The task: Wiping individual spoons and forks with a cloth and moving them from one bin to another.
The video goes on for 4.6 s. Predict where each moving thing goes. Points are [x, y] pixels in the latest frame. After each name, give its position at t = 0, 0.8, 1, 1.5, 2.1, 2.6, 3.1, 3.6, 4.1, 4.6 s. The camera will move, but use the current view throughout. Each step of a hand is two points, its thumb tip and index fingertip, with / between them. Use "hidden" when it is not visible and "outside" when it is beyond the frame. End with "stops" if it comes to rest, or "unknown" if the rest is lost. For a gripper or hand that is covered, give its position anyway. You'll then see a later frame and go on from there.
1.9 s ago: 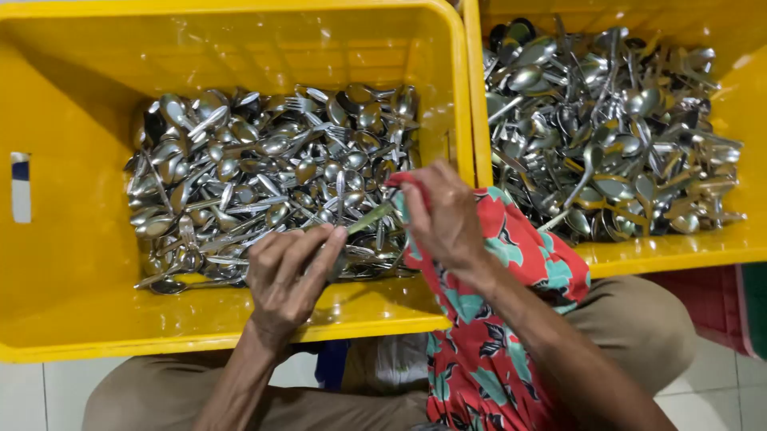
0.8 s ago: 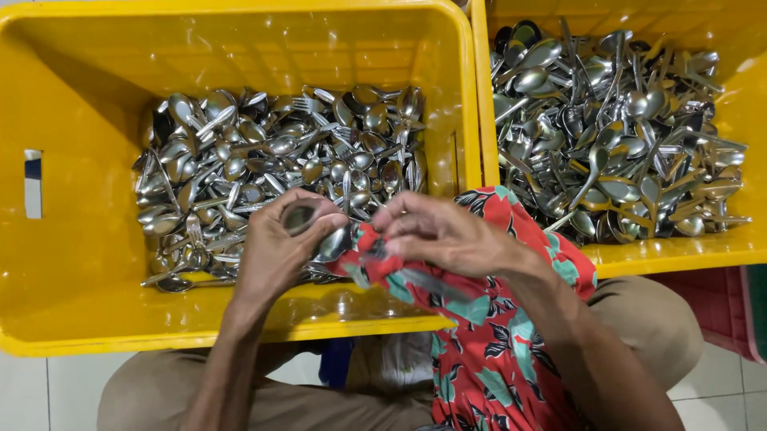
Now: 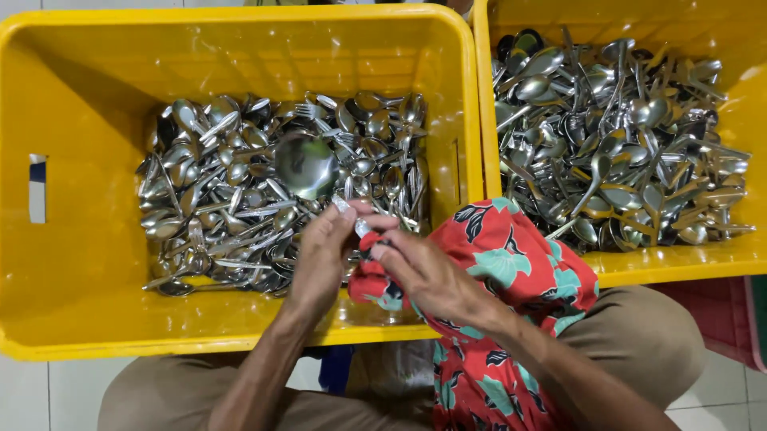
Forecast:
red floral cloth: [503, 299] [508, 298] [510, 303] [502, 304] [501, 305] [511, 317] [495, 306] [480, 298] [491, 290] [514, 288]
round steel serving ladle: [336, 201] [383, 210] [385, 214] [378, 219] [393, 223] [427, 238] [382, 264] [376, 251] [352, 224] [276, 167]
left hand: [347, 211]/[369, 211] [366, 236]/[385, 257] [375, 238]/[389, 262] [367, 237]/[384, 250] [398, 248]/[394, 236] [399, 256]/[401, 258] [344, 199]/[385, 211] [316, 191]/[363, 192] [298, 166]/[328, 180] [285, 161]/[296, 148]
right hand: [380, 251]/[375, 266] [389, 210]/[389, 205] [378, 206]/[381, 206] [403, 198]/[400, 183] [388, 195]/[405, 165] [404, 189]/[414, 208] [424, 211]/[409, 213] [449, 201]/[443, 236] [371, 251]/[387, 274] [369, 311]/[376, 271]

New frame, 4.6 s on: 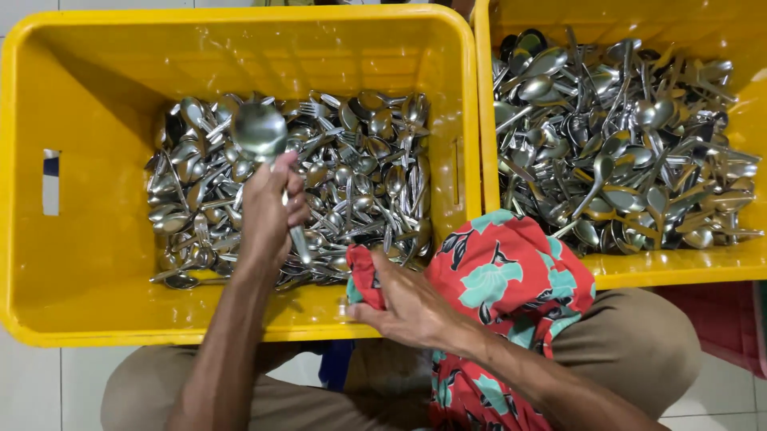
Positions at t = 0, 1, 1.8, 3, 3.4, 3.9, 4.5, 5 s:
red floral cloth: [503, 293] [512, 297] [474, 324] [475, 326] [484, 322] [490, 324] [470, 338] [486, 325]
round steel serving ladle: [273, 170] [668, 223] stops
steel tablespoon: hidden hidden [356, 219] [347, 226] [364, 243] [370, 244] [344, 232] [369, 242]
left hand: [280, 165]/[292, 152] [313, 214]/[307, 210] [339, 239]/[351, 248] [332, 240]/[350, 264] [349, 253]/[363, 282] [352, 252]/[364, 282] [340, 249]/[354, 270] [329, 249]/[339, 231]
right hand: [359, 313]/[368, 274] [381, 301]/[373, 284] [436, 195]/[415, 181] [431, 184]/[421, 173] [372, 216]/[380, 220] [375, 204]/[380, 214] [400, 209]/[393, 218] [363, 242]/[371, 223]

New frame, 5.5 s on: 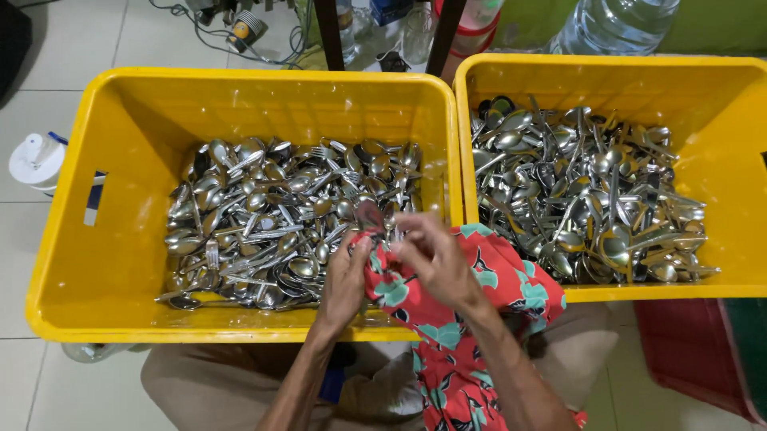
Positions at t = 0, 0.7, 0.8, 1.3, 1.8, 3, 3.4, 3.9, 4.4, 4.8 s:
red floral cloth: [461, 311] [450, 324] [447, 329] [436, 305] [443, 308] [443, 270] [452, 288] [432, 292] [437, 298] [434, 286]
steel tablespoon: [378, 239] [481, 250] [452, 304] [464, 266] [421, 259] [425, 278] [400, 207] [376, 196] [378, 205] [329, 203]
left hand: [371, 240]/[384, 255] [339, 275]/[357, 276] [332, 252]/[347, 245] [297, 205]/[302, 238] [325, 201]/[331, 225] [349, 187]/[364, 203] [365, 180]/[395, 196] [364, 177]/[379, 182] [362, 181]/[363, 180] [322, 171]/[321, 169]
right hand: [394, 248]/[392, 221] [457, 188]/[455, 214] [414, 272]/[388, 239] [475, 190]/[444, 226] [414, 225]/[409, 219] [424, 279]/[420, 272] [405, 143]/[409, 162] [354, 234]/[372, 171] [380, 206]/[381, 204] [394, 179]/[397, 155]

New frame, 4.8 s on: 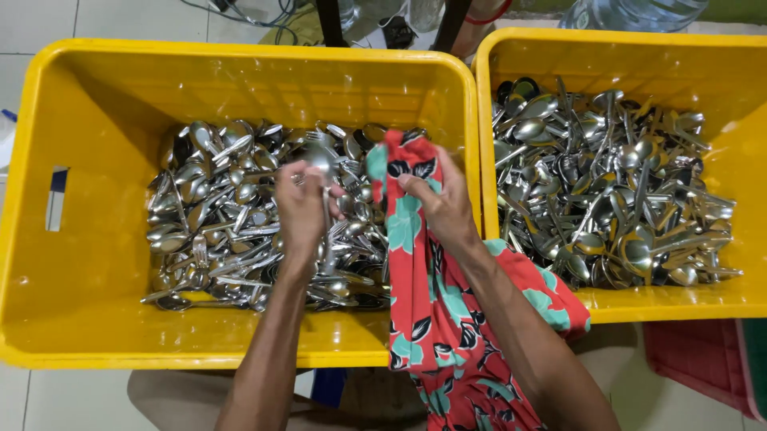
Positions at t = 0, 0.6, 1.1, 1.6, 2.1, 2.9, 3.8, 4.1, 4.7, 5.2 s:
red floral cloth: [446, 305] [445, 305] [441, 320] [447, 303] [451, 309] [452, 313] [447, 312] [442, 304] [441, 312] [441, 311]
steel tablespoon: [324, 198] [364, 202] [512, 92] [613, 173] stops
steel tablespoon: hidden hidden hidden hidden [317, 205] [326, 173] [363, 180] [353, 173] [353, 180] [358, 184]
left hand: [316, 170]/[314, 164] [362, 197]/[364, 187] [486, 99]/[478, 64] [337, 227]/[325, 201] [323, 214]/[314, 206] [328, 196]/[338, 214] [351, 190]/[361, 217] [339, 176]/[361, 206] [349, 182]/[358, 203] [350, 189]/[359, 210]
right hand: [400, 181]/[404, 152] [386, 172]/[387, 173] [376, 197]/[379, 193] [399, 187]/[404, 170] [423, 149]/[404, 154] [405, 149]/[410, 136] [391, 126]/[389, 131] [398, 130]/[395, 122] [364, 150]/[358, 146] [399, 136]/[390, 128]

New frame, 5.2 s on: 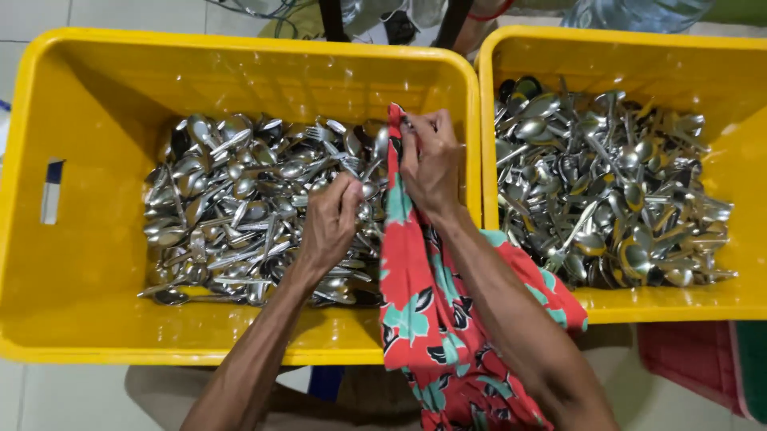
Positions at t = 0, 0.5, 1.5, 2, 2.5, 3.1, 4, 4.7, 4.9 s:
steel tablespoon: [364, 177] [361, 166] [364, 172] [336, 151] [370, 158] [377, 167] [408, 124] [415, 208] [397, 171]
left hand: [356, 182]/[365, 203] [345, 181]/[357, 193] [352, 187]/[366, 194] [331, 172]/[347, 185] [357, 184]/[368, 204] [370, 168]/[379, 173] [346, 168]/[365, 183] [346, 155]/[361, 173] [379, 172]/[393, 201]
right hand: [406, 129]/[397, 121] [376, 152]/[365, 142] [402, 131]/[402, 121] [403, 142]/[400, 149] [380, 153]/[378, 148] [385, 152]/[383, 171] [438, 115]/[440, 115] [435, 192]/[434, 187] [402, 158]/[400, 151]

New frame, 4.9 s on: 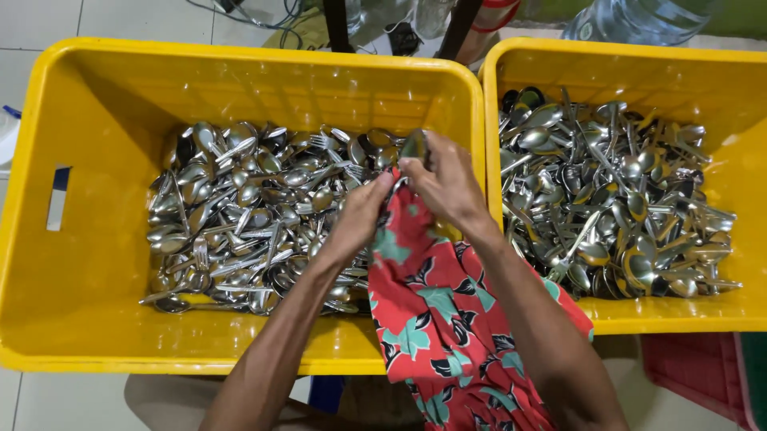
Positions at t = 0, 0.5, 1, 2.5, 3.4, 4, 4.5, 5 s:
red floral cloth: [446, 311] [447, 314] [442, 306] [448, 332] [439, 298] [442, 293] [434, 289] [434, 292]
steel tablespoon: [405, 180] [424, 162] [341, 154] hidden hidden hidden hidden hidden
small steel spoon: hidden hidden hidden hidden hidden hidden [321, 162] [294, 149]
left hand: [387, 181]/[400, 209] [375, 173]/[386, 197] [352, 161]/[362, 179] [559, 227]/[553, 171] [465, 226]/[471, 205] [325, 176]/[324, 163] [328, 182]/[332, 170] [291, 147]/[281, 152]
right hand: [410, 168]/[409, 160] [434, 132]/[429, 129] [351, 205]/[349, 164] [374, 192]/[387, 196] [348, 162]/[349, 153] [362, 147]/[370, 147] [371, 152]/[378, 154] [373, 147]/[379, 147]

